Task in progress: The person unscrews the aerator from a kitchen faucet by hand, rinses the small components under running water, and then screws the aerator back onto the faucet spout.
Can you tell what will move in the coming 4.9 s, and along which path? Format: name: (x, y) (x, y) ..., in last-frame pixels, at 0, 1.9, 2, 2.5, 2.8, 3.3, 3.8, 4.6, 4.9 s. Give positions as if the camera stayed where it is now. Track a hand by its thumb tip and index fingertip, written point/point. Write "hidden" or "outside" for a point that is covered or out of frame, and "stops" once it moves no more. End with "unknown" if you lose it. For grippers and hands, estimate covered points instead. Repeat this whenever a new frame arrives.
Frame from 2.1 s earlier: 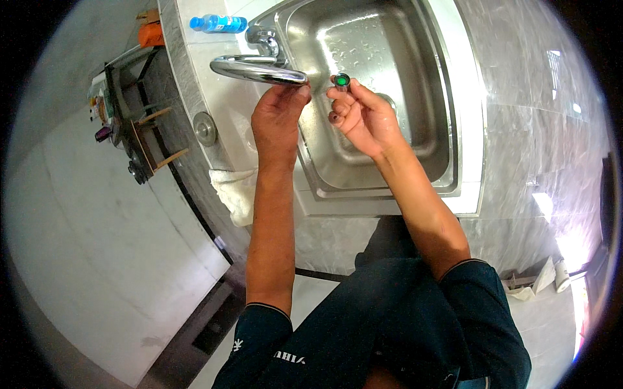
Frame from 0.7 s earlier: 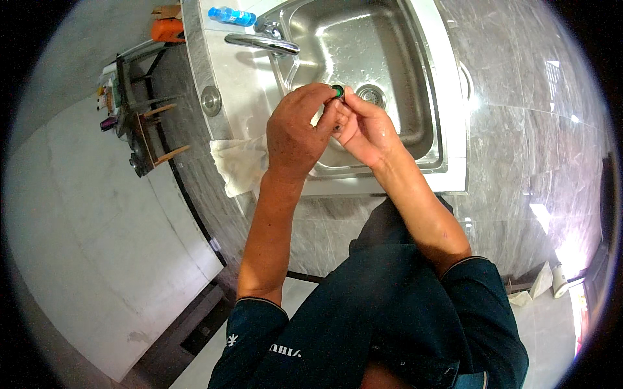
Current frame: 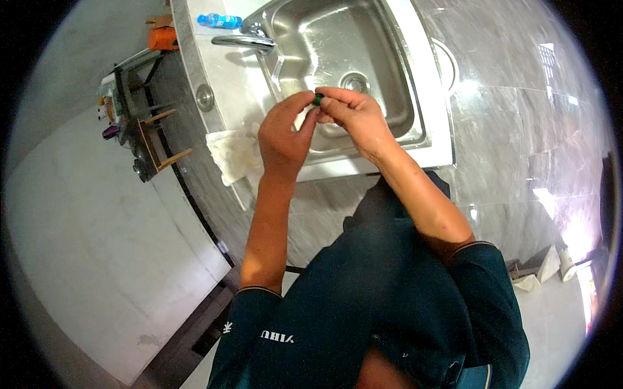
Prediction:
chrome aerator with green insert: (318, 99) (321, 91) (315, 92) (304, 65) (281, 50) stops
left hand: (313, 111)/(309, 95) (322, 100)/(316, 90) (317, 102)/(313, 93) (273, 74)/(269, 66) (268, 54)/(262, 45) stops
right hand: (326, 102)/(318, 93) (335, 90)/(326, 90) (328, 90)/(319, 92) (314, 62)/(309, 60) (288, 52)/(283, 46) (279, 53)/(276, 47) stops

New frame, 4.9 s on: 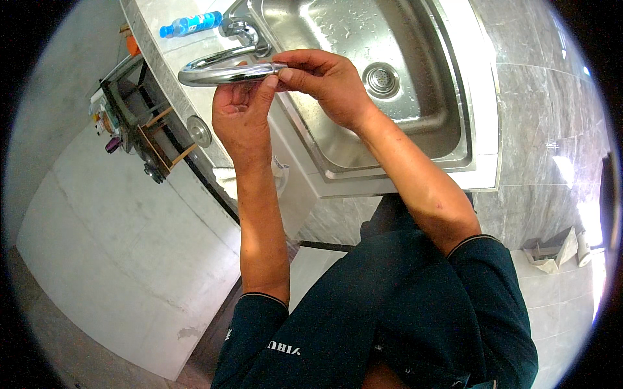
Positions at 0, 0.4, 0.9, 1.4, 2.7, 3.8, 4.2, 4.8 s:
curved chrome faucet spout: (223, 76) (223, 75) (223, 76) (223, 75) (233, 68) (236, 69) (225, 68) (227, 68)
chrome faucet lever handle: (230, 27) (230, 27) (230, 27) (230, 27) (230, 27) (220, 29) stops
left hand: (272, 79)/(247, 64) (273, 78)/(249, 63) (274, 79)/(251, 63) (273, 79)/(249, 64) (268, 62)/(281, 55) (275, 50)/(279, 53) (253, 53)/(261, 57) (267, 53)/(268, 59)
right hand: (285, 73)/(275, 62) (284, 70)/(274, 62) (285, 64)/(272, 63) (282, 55)/(276, 74) (281, 12)/(278, 13) (229, 24)/(243, 19) (305, 4)/(309, 5) (353, 37)/(350, 40)

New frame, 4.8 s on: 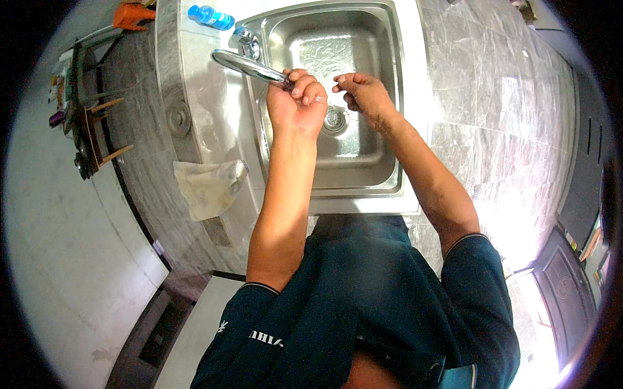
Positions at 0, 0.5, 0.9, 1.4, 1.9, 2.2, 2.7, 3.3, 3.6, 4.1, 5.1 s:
left hand: (282, 69)/(285, 74) (273, 62)/(273, 64) (273, 71)/(277, 69) (246, 88)/(265, 74) (249, 89)/(267, 82) (250, 87)/(268, 75) (248, 86)/(270, 73) (245, 85)/(269, 73) (245, 85)/(269, 72) (242, 89)/(264, 80) (248, 56)/(240, 29)
right hand: (341, 80)/(336, 81) (352, 102)/(347, 102) (353, 105)/(347, 104) (326, 91)/(315, 90) (327, 90)/(316, 89) (332, 92)/(319, 88) (331, 92)/(318, 87) (327, 93)/(315, 89) (327, 95)/(320, 88) (316, 107)/(317, 98) (331, 102)/(323, 104)

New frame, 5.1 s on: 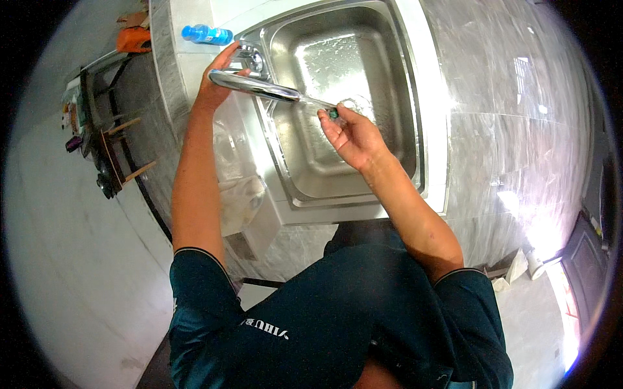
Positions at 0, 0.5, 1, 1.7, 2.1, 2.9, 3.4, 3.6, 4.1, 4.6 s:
chrome aerator with green insert: (333, 114) (338, 110) (354, 130) (369, 201) (366, 209) (378, 197) (363, 199) (363, 199) (360, 201) (357, 203)
left hand: (250, 69)/(238, 43) (247, 67)/(238, 44) (311, 135)/(329, 131) (351, 168)/(385, 168) (354, 175)/(386, 170) (354, 211)/(371, 197) (354, 206)/(356, 192) (354, 206)/(357, 191) (361, 214)/(359, 198) (353, 218)/(352, 203)
right hand: (342, 107)/(334, 110) (346, 105)/(332, 107) (367, 128)/(359, 128) (367, 212)/(382, 207) (368, 217)/(376, 217) (391, 194)/(376, 195) (375, 192)/(361, 196) (375, 198)/(361, 200) (367, 198)/(359, 193) (363, 201)/(350, 192)

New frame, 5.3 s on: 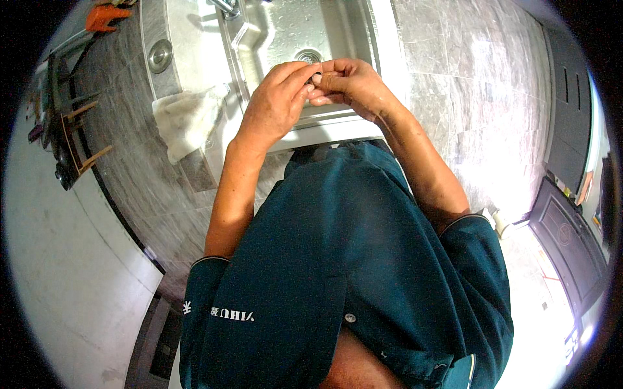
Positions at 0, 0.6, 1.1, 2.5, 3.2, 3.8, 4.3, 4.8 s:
chrome aerator with green insert: (315, 79) (301, 79) (299, 72) (270, 7) stops
left hand: (308, 88)/(317, 67) (300, 87)/(302, 68) (301, 82)/(295, 66) (261, 7)/outside (268, 7)/outside stops
right hand: (317, 77)/(312, 76) (310, 76)/(304, 80) (306, 69)/(302, 71) (281, 5)/(270, 3) (279, 7)/(271, 3) (279, 6)/(270, 2) (281, 2)/(267, 5) outside/(266, 12)

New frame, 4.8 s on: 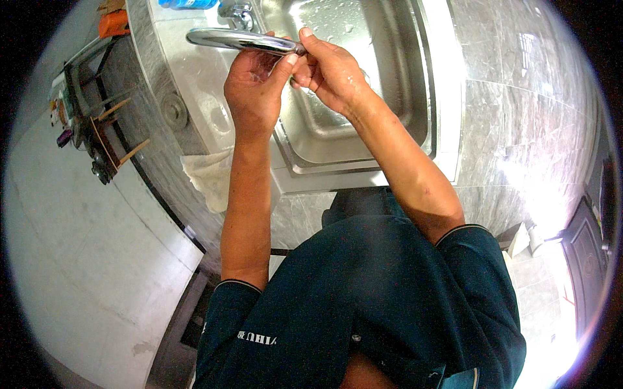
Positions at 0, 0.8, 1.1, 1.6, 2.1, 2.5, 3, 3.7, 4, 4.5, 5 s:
chrome aerator with green insert: (300, 49) (297, 47) (302, 48) (300, 46) (307, 47) (293, 41) (291, 43) (293, 45) (297, 45) (305, 44) (313, 42)
curved chrome faucet spout: (239, 40) (239, 39) (240, 40) (236, 44) (244, 48) (234, 46) (237, 43) (227, 42) (222, 43) (210, 39) (207, 38)
left hand: (292, 58)/(274, 38) (291, 57)/(274, 39) (288, 53)/(275, 34) (281, 50)/(277, 35) (280, 47)/(281, 41) (279, 48)/(281, 39) (278, 40)/(278, 39) (277, 40)/(275, 38) (281, 42)/(279, 37) (289, 40)/(284, 39) (295, 41)/(288, 39)
right hand: (305, 36)/(292, 56) (302, 37)/(287, 46) (311, 32)/(292, 39) (307, 30)/(293, 49) (306, 38)/(287, 53) (305, 35)/(295, 43) (304, 27)/(278, 52) (304, 29)/(279, 51) (287, 35)/(303, 54) (315, 20)/(295, 41) (297, 32)/(310, 49)

